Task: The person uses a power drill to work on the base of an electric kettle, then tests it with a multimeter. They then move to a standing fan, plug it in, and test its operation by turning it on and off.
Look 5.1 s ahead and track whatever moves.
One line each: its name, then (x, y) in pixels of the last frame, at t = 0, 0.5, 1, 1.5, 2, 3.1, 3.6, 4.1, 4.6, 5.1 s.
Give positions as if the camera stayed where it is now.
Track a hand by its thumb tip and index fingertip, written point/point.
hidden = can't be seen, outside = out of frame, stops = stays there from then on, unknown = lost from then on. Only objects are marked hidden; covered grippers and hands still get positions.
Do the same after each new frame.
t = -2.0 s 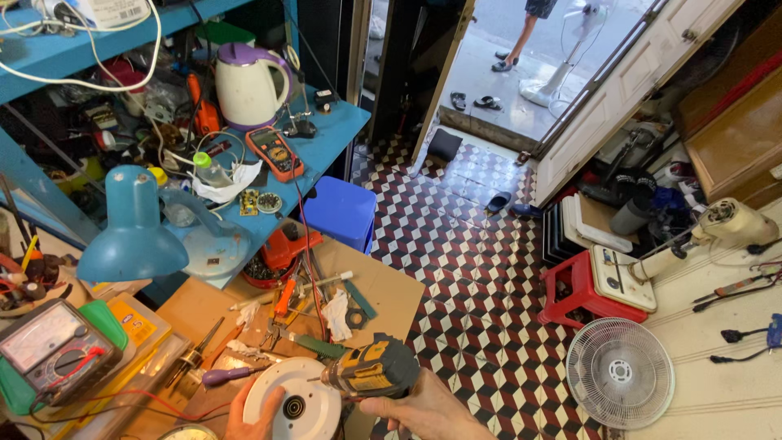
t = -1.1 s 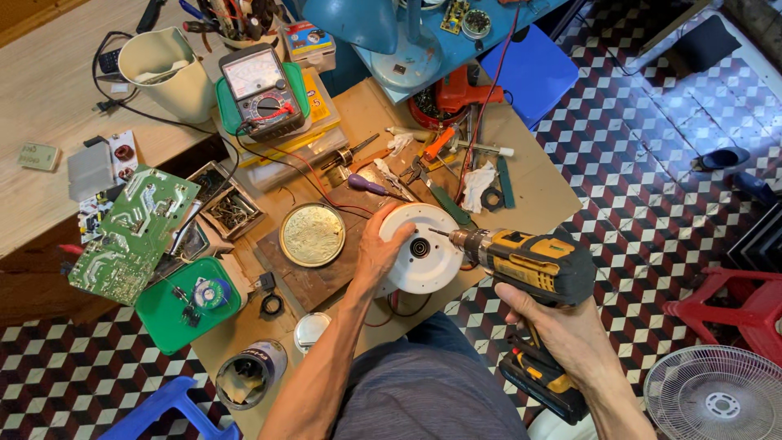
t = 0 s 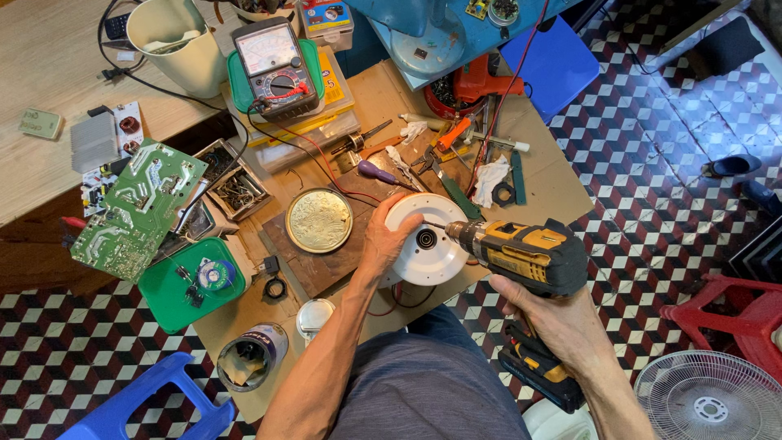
yellow and black cordless drill: (525, 264) (506, 246) (503, 228) (497, 227) (489, 226) (471, 232) (474, 237) (591, 290) (594, 307) (587, 325)
orange electric kettle with white base: (425, 240) (436, 240) (431, 239) (435, 240) (431, 240) (419, 250) (426, 254) (444, 250) (462, 264) (444, 272)
left hand: (420, 219)/(404, 195) (426, 219)/(411, 195) (420, 219)/(406, 198) (426, 220)/(414, 198) (421, 219)/(409, 199) (411, 218)/(407, 195) (416, 221)/(411, 209) (433, 230)/(419, 196) (461, 246)/(448, 214) (450, 251)/(432, 220)
right hand: (496, 284)/(501, 277) (488, 279)/(489, 251) (477, 259)/(481, 236) (474, 263)/(478, 238) (465, 266)/(470, 237) (474, 267)/(465, 213) (478, 273)/(475, 230) (545, 294)/(535, 282) (586, 292)/(568, 283) (573, 308)/(559, 296)

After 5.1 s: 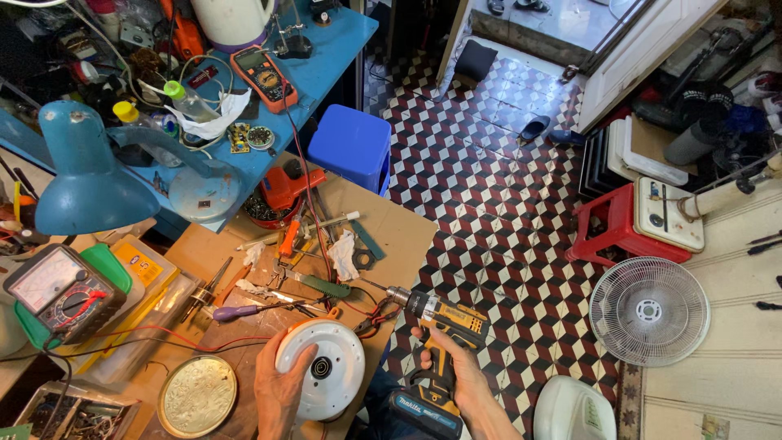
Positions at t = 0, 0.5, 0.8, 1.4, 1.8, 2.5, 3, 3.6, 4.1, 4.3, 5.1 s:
yellow and black cordless drill: (444, 337) (462, 338) (451, 339) (430, 332) (394, 284) (345, 256) stops
orange electric kettle with white base: (320, 368) (311, 367) (294, 358) (278, 353) (271, 363) (272, 359) (260, 363) (257, 363) (252, 364) (255, 363) (249, 365)
left hand: (312, 348)/(286, 329) (298, 357)/(264, 343) (275, 353)/(250, 351) (251, 361)/(233, 373) (248, 371)/(231, 390) (244, 376)/(234, 390) (213, 406)/(206, 404) (216, 379)/(215, 379) (198, 362)/(193, 361) (198, 359)/(193, 360) (180, 404)/(185, 390)
right hand: (434, 327)/(425, 322) (454, 332)/(438, 328) (439, 335)/(423, 332) (414, 334)/(408, 326) (380, 282)/(375, 275) (340, 280)/(348, 268) (258, 348)/(270, 321) (256, 348)/(269, 320) (249, 348)/(266, 320) (253, 348)/(269, 320) (246, 350)/(262, 322)

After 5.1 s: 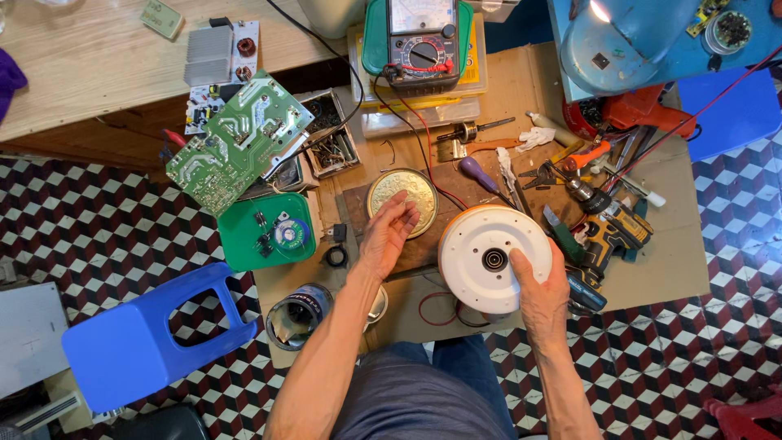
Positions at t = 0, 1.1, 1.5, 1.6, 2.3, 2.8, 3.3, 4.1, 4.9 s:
orange electric kettle with white base: (494, 258) (494, 258) (501, 257) (498, 257) (501, 257) (510, 256) (513, 249) stops
left hand: (398, 207)/(404, 197) (481, 224)/(477, 214) (489, 222)/(492, 229) (487, 218)/(492, 229) (488, 220)/(497, 222) (504, 221)/(497, 201) (510, 212)/(500, 194) (516, 214)/(506, 195) (515, 209)/(507, 194)
right hand: (516, 253)/(531, 234) (519, 247)/(533, 224) (531, 244)/(549, 222) (523, 244)/(528, 226) (517, 243)/(522, 236) (532, 241)/(536, 234) (530, 237)/(536, 230) (530, 237)/(537, 228) (525, 253)/(537, 233)

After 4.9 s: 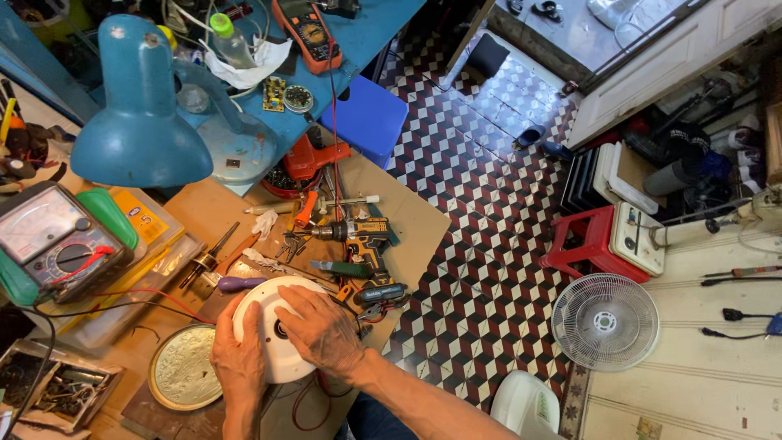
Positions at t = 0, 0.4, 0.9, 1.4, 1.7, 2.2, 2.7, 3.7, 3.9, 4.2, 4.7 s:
yellow and black cordless drill: (365, 242) (365, 242) (365, 242) (365, 242) (365, 242) (368, 242) (437, 265) (393, 334) (393, 331) (391, 331) (376, 331)
left hand: (253, 305)/(245, 296) (250, 308)/(242, 299) (249, 311)/(242, 302) (276, 320)/(245, 310) (267, 327)/(232, 318) (269, 327)/(232, 319) (273, 335)/(240, 316) (275, 333)/(248, 312) stops
right hand: (287, 328)/(280, 308) (292, 333)/(282, 306) (299, 329)/(288, 305) (315, 312)/(316, 286) (314, 308)/(309, 287) (363, 266)/(369, 259) (429, 295)/(419, 258) (388, 371)/(387, 352) (387, 368)/(387, 348) (384, 368)/(384, 349) (377, 368)/(369, 337)

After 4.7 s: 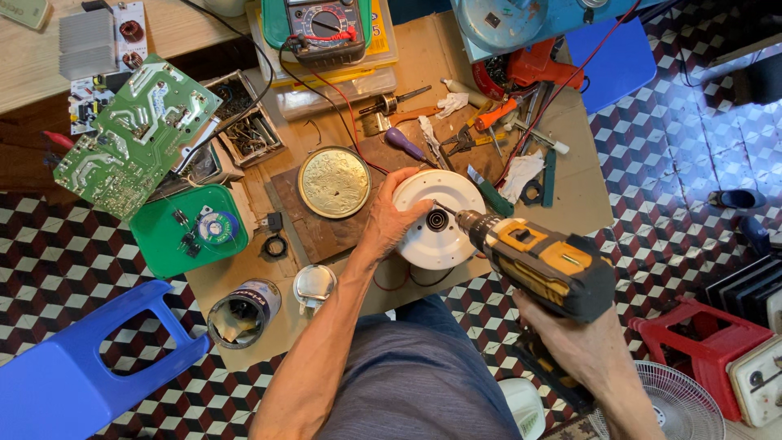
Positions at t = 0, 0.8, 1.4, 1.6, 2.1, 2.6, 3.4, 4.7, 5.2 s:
yellow and black cordless drill: (544, 271) (523, 220) (501, 219) (502, 214) (496, 213) (638, 158) (548, 171) stops
orange electric kettle with white base: (437, 219) (439, 219) (437, 217) (438, 217) (433, 217) (422, 220) (443, 246) (376, 205) (391, 189)
round gold tin lid: (334, 182) (334, 182) (334, 182) (334, 182) (334, 182) (334, 182) (334, 182) (296, 199) (292, 200)
left hand: (430, 205)/(416, 173) (428, 203)/(416, 168) (427, 201)/(419, 168) (427, 200)/(418, 168) (426, 201)/(418, 169) (419, 202)/(387, 188) (401, 257)/(392, 241) (325, 225)/(301, 205) (323, 218)/(301, 204)
right hand: (519, 301)/(525, 270) (496, 255)/(493, 222) (507, 257)/(512, 230) (506, 257)/(513, 225) (502, 238)/(489, 195) (617, 167)/(611, 167) (492, 193)/(479, 213) (430, 224)/(419, 194) (444, 213)/(439, 172)

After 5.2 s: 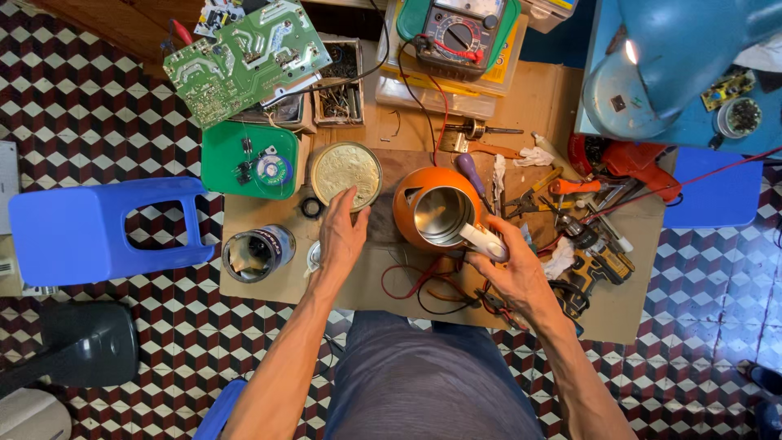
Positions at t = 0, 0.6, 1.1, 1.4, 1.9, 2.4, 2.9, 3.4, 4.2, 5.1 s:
white kettle lid: (314, 258) (314, 258) (314, 258) (314, 258) (326, 261) (432, 214) (441, 214) stops
left hand: (366, 208)/(353, 186) (470, 258)/(460, 224) (447, 283)/(438, 253) (350, 293)/(322, 266) (339, 265)/(322, 236) (436, 208)/(430, 186) (446, 214)/(436, 190) (448, 222)/(440, 190) (458, 236)/(440, 188) (453, 233)/(424, 174)
right hand: (477, 260)/(492, 221) (498, 258)/(488, 245) (493, 256)/(485, 248) (510, 270)/(517, 244) (488, 325)/(496, 311) (478, 266)/(498, 237) (464, 257)/(492, 227) (463, 250)/(477, 226) (472, 237)/(471, 234) (502, 235)/(488, 227)

